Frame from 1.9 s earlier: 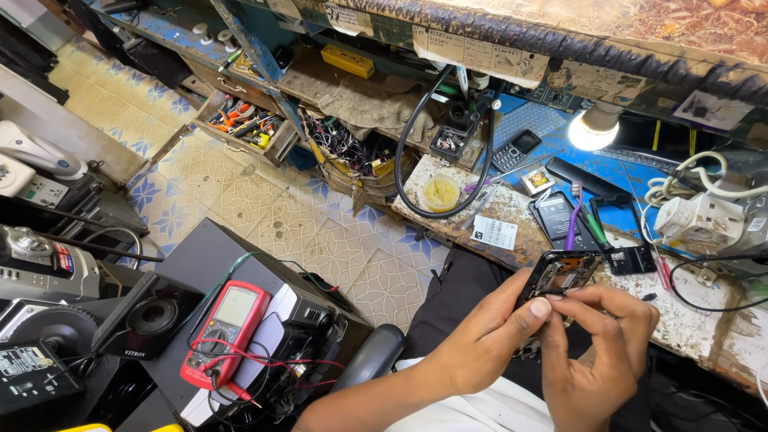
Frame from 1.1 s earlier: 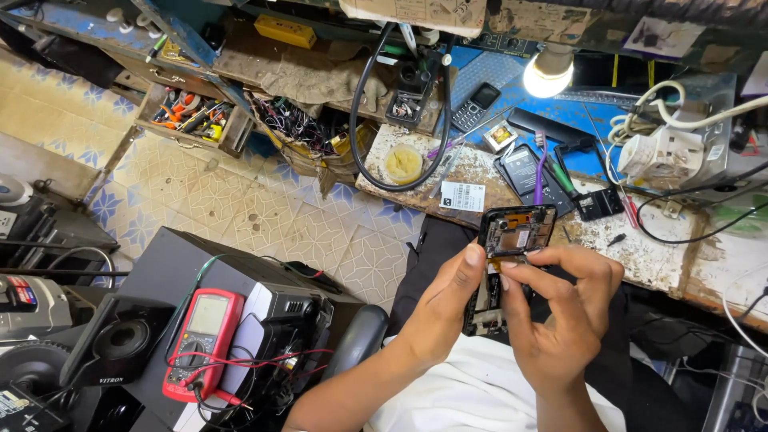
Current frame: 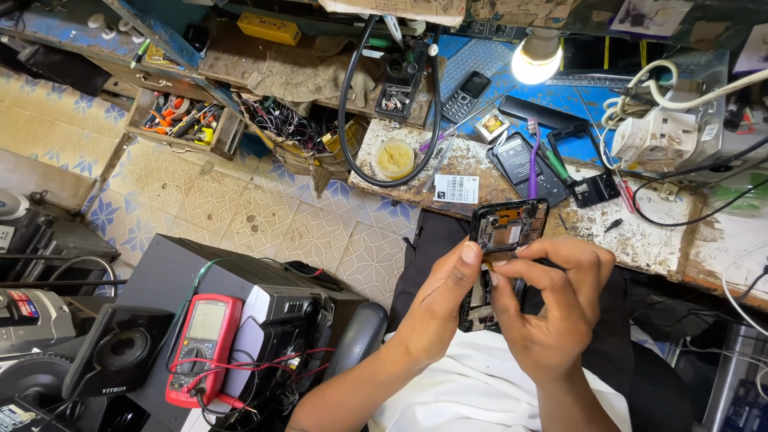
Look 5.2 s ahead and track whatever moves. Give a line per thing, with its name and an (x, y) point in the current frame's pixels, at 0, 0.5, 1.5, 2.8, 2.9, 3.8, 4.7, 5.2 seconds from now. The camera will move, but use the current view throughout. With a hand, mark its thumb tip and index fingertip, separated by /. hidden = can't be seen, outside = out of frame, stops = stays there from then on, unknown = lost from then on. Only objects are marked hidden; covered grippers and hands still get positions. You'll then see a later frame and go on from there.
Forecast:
opened black smartphone with exposed circuit board: (500, 254) (486, 253) (487, 249) (490, 251) (487, 249) (484, 241) stops
left hand: (473, 243)/(512, 265) (452, 235)/(498, 237) (479, 253)/(495, 238) (476, 248)/(495, 236) (469, 245)/(500, 229) (449, 240)/(482, 248) stops
right hand: (503, 268)/(504, 265) (506, 289)/(510, 289) (500, 284)/(495, 274) (488, 281)/(492, 273) (482, 279)/(492, 271) (473, 263)/(482, 248) stops

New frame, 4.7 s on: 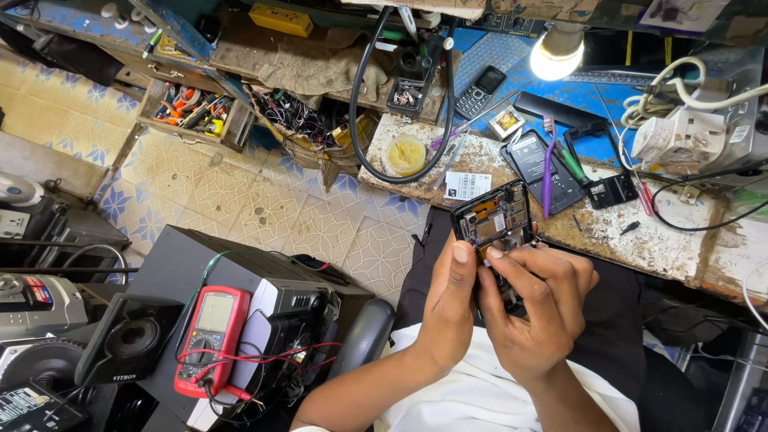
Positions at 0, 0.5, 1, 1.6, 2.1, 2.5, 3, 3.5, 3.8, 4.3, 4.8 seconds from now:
left hand: (462, 243)/(499, 243) (463, 242)/(499, 244) (464, 244)/(497, 249) (467, 245)/(505, 239) (464, 241)/(505, 229) (466, 240)/(511, 223) (463, 241)/(507, 228) (465, 242)/(511, 221) stops

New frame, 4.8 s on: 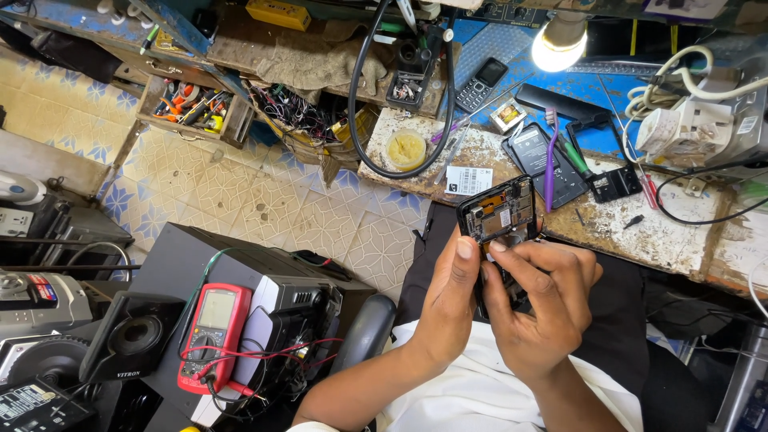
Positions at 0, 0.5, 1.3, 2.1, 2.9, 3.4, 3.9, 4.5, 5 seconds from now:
opened black smartphone with exposed circuit board: (502, 235) (506, 239) (503, 249) (530, 269) (534, 271) (535, 271) (513, 246) (490, 231) (488, 214)
left hand: (469, 239)/(512, 218) (489, 251)/(510, 223) (485, 250)/(502, 223) (510, 265)/(534, 244) (515, 265)/(540, 246) (518, 269)/(540, 243) (497, 240)/(506, 208) (461, 237)/(474, 224) (464, 220)/(475, 216)
right hand: (491, 257)/(499, 245) (495, 258)/(500, 247) (512, 277)/(505, 268) (548, 283)/(612, 223) (539, 272)/(593, 220) (534, 271)/(588, 217) (561, 278)/(592, 264) (491, 250)/(495, 227) (488, 222)/(488, 215)

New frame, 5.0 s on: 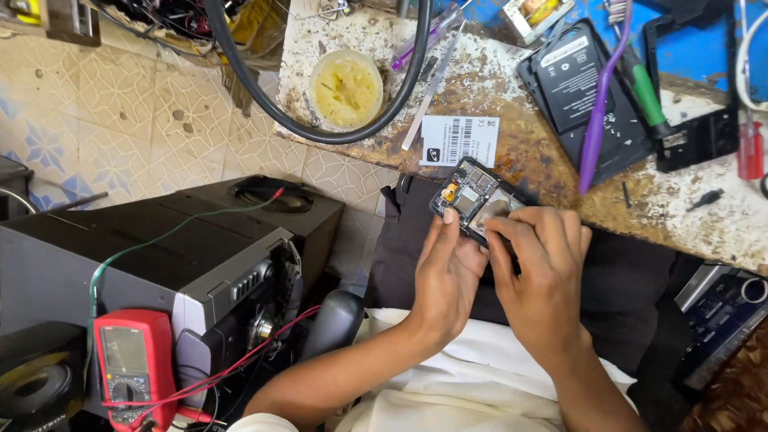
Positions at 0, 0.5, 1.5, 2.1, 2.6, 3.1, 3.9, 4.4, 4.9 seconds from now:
left hand: (451, 217)/(468, 205) (443, 210)/(469, 199) (444, 216)/(465, 212) (445, 217)/(467, 214) (448, 216)/(470, 213) (449, 216)/(471, 213) (454, 216)/(475, 207) (471, 222)/(484, 204) (477, 221)/(485, 202)

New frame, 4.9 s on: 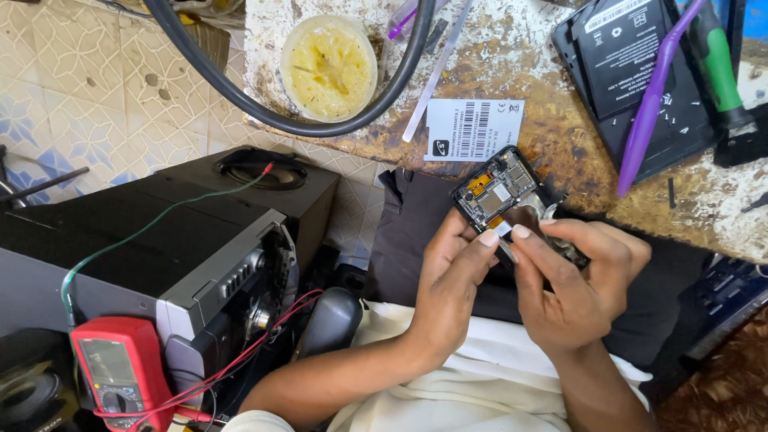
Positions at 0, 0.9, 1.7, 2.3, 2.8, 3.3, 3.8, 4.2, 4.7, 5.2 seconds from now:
opened black smartphone with exposed circuit board: (516, 209) (531, 278) (531, 279) (526, 278) (532, 280) (528, 282) (529, 280) (535, 278) (558, 280) (565, 280)
left hand: (492, 234)/(500, 207) (522, 274)/(512, 198) (508, 280)/(529, 203) (506, 279)/(530, 203) (512, 284)/(544, 209) (507, 283)/(546, 213) (507, 282)/(550, 222) (513, 276)/(554, 227) (523, 287)/(572, 242) (527, 289)/(575, 246)
right hand: (520, 244)/(521, 228) (578, 277)/(599, 220) (596, 259)/(593, 248) (581, 256)/(587, 255) (586, 258)/(581, 239) (586, 265)/(577, 252) (581, 261)/(570, 243) (591, 256)/(592, 237) (617, 280)/(625, 258) (623, 281)/(635, 267)

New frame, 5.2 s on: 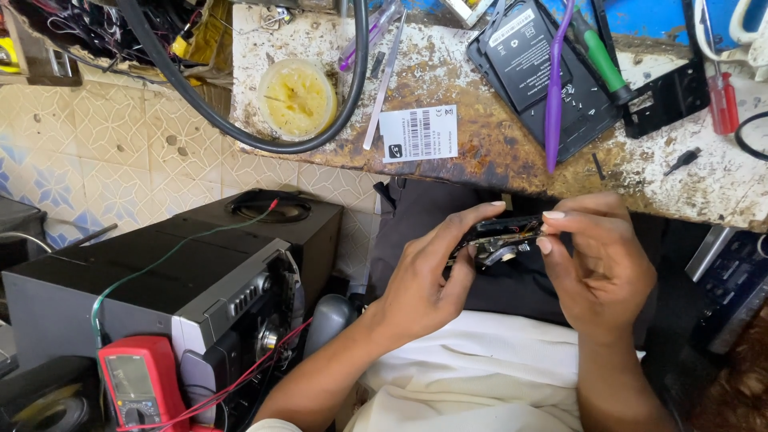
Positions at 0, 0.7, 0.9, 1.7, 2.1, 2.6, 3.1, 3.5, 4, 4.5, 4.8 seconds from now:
opened black smartphone with exposed circuit board: (498, 238) (479, 253) (480, 253) (480, 243) (485, 244) (482, 258) (476, 253) stops
left hand: (468, 249)/(497, 205) (478, 234)/(476, 214) (480, 238)/(477, 213) (481, 248)/(475, 211) (485, 248)/(482, 214) (481, 237)/(485, 209) (476, 234)/(482, 223) (482, 231)/(484, 223) (482, 229)/(484, 213) (482, 230)/(485, 209) (472, 220)/(489, 202)
right hand: (548, 234)/(553, 219) (547, 257)/(554, 253) (540, 274)/(549, 271) (526, 284)/(531, 283) (545, 269)/(555, 266) (510, 233)/(509, 207) (505, 230)/(504, 221) (503, 230)/(499, 223) (495, 228)/(492, 216) (498, 230)/(492, 216) (503, 225)/(494, 212)

